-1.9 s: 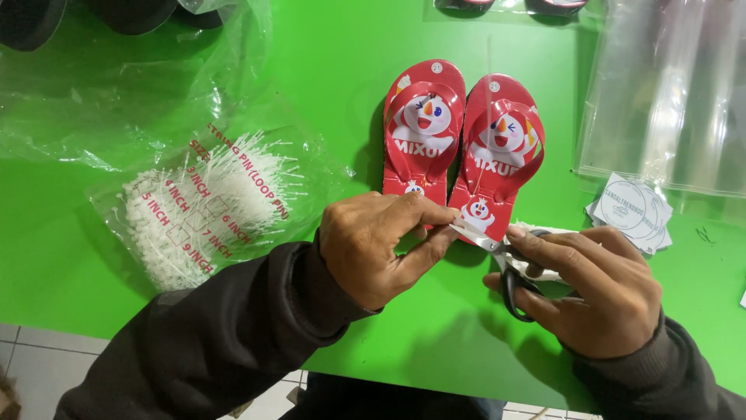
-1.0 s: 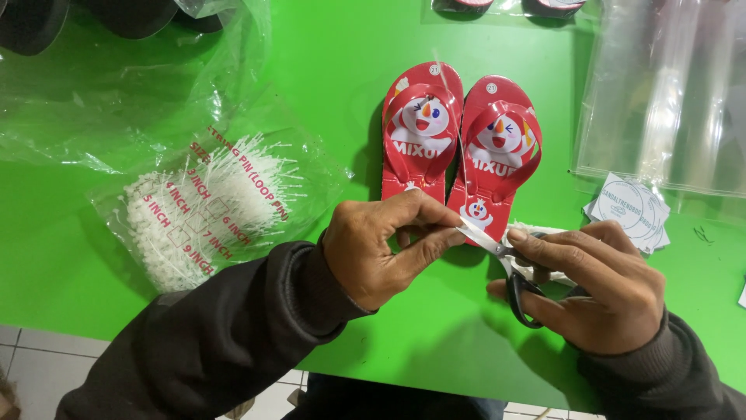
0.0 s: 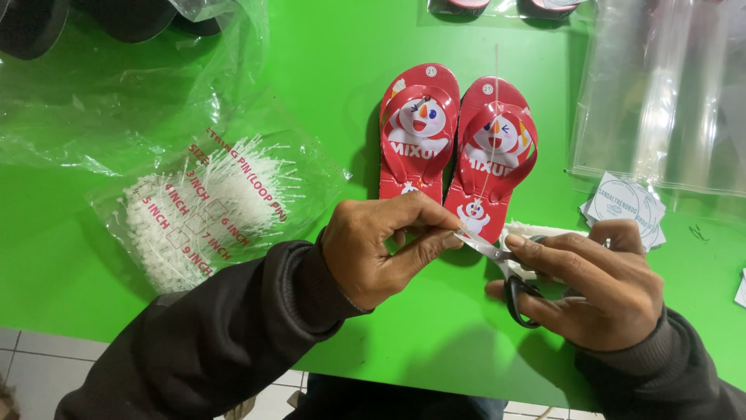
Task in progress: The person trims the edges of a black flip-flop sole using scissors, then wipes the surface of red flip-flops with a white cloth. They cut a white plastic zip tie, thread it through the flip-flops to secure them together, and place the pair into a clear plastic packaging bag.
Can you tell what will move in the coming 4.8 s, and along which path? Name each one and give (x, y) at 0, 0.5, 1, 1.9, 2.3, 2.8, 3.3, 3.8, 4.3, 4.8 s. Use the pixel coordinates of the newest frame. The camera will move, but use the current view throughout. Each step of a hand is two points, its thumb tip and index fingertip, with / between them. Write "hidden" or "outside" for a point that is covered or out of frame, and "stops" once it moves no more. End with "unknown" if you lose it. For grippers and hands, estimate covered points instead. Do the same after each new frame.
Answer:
black-handled scissors: (506, 262) (512, 263) (512, 261) (505, 265) (504, 267) (504, 268) (506, 263) (490, 314) stops
white plastic loop tie: (494, 147) (490, 149) (493, 147) (409, 160) (410, 168) (398, 178) (415, 154) (461, 162) (502, 231) (515, 203)
left hand: (457, 240)/(456, 229) (458, 240)/(459, 232) (456, 238)/(453, 230) (459, 245)/(455, 234) (456, 242)/(455, 229) (460, 246)/(453, 237) (459, 241)/(454, 230) (441, 219)/(435, 224) (458, 260)/(457, 262) (468, 250)/(459, 244)
right hand: (490, 282)/(512, 246) (500, 280)/(516, 242) (498, 280)/(518, 242) (487, 286)/(511, 247) (483, 296)/(512, 248) (482, 292)/(509, 252) (489, 283)/(514, 248) (504, 333)/(505, 310) (499, 245)/(492, 231) (518, 211)/(521, 205)

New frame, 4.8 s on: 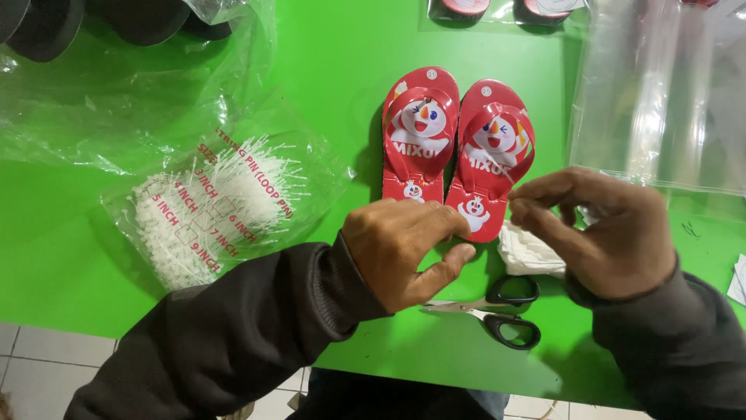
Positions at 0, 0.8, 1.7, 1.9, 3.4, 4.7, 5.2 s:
white plastic loop tie: (513, 198) (553, 148) (479, 149) (476, 149) (461, 159) (454, 164) (452, 167)
left hand: (469, 243)/(460, 237) (416, 164)/(422, 142) (399, 131)/(411, 141) (404, 130)/(413, 136) (454, 150)/(450, 158) (447, 162)/(454, 148) (445, 164)/(448, 155)
right hand: (516, 207)/(518, 201) (564, 145)/(588, 169) (487, 141)/(496, 149) (495, 146)/(503, 151) (467, 163)/(470, 162) (464, 169)/(470, 158) (462, 177)/(462, 164)

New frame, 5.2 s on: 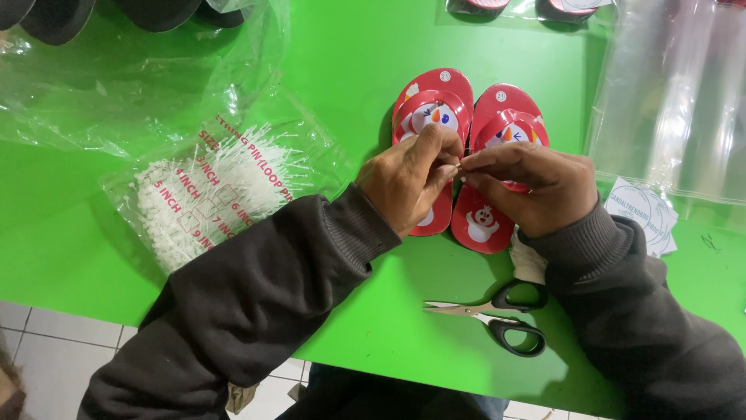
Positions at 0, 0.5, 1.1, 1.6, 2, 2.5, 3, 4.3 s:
left hand: (454, 162)/(457, 153) (454, 165)/(457, 162) (455, 168)/(459, 164) (454, 171)/(464, 166) (458, 171)/(464, 164) (459, 171)/(462, 164) (459, 167)/(462, 168) (454, 171)/(459, 170)

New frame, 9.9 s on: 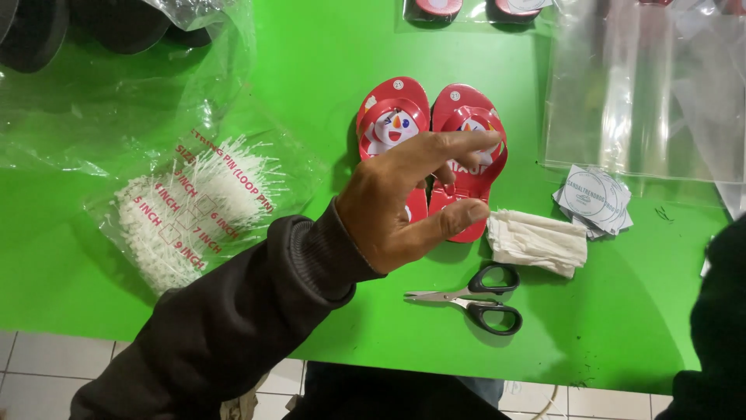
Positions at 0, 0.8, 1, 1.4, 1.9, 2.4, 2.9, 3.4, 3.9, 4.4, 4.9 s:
white plastic loop tie: (435, 177) (435, 177) (435, 177) (435, 177) (435, 177) (435, 177) (435, 177) (435, 177) (448, 171) (486, 145) hidden
red snowman flip-flop (left foot): (395, 155) (395, 155) (395, 155) (395, 155) (395, 155) (395, 155) (395, 155) (395, 155) (418, 147) (515, 124) (509, 115)
red snowman flip-flop (right foot): (466, 163) (466, 163) (466, 163) (466, 163) (466, 163) (466, 163) (466, 163) (466, 163) (484, 181) (502, 214) (463, 202)
clear packaging bag with white header: hidden (400, 81) (403, 75) (405, 65) (459, 35) (442, 71) (443, 78) (418, 33) (379, 25) (386, 43) (373, 61)
left hand: (482, 210)/(487, 142) (417, 162)/(417, 133) (416, 160)/(410, 103) (396, 159)/(403, 133) (378, 128)/(363, 38) (504, 124)/(517, 74) (523, 143)/(525, 117) (381, 41)/(435, 7) (336, 45)/outside (399, 79)/(431, 40) (443, 120)/(445, 94)

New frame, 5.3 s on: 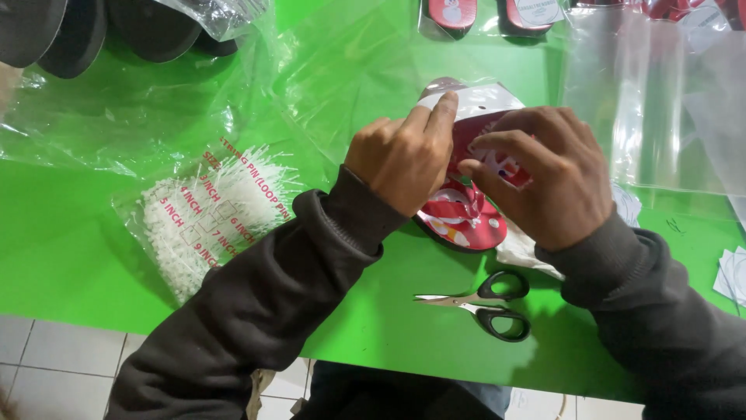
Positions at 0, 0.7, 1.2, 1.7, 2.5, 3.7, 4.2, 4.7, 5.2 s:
red snowman flip-flop (left foot): (484, 138) (488, 123) (480, 115) (450, 90) (427, 70) (436, 77) (433, 77) (434, 76) (431, 67)
red snowman flip-flop (right foot): (449, 203) (425, 176) (397, 147) (374, 126) (383, 130) (375, 105) (370, 103) (371, 101) (368, 95)
clear packaging bag with white header: (385, 82) (397, 93) (400, 95) (404, 96) (413, 106) (420, 117) (418, 116) (419, 115) (416, 108)
left hand: (444, 123)/(449, 90) (451, 119)/(455, 89) (462, 138)/(481, 108) (476, 160)/(497, 137) (484, 172)/(508, 150) (497, 190)/(510, 175) (506, 195)/(515, 184) (496, 188)/(508, 171) (482, 178)/(499, 157)
right hand: (465, 174)/(488, 145) (483, 221)/(492, 179) (466, 191)/(488, 182) (465, 183)/(466, 165) (439, 175)/(435, 149) (438, 157)/(415, 133) (410, 159)/(406, 131) (421, 180)/(422, 160) (446, 205)/(451, 188)

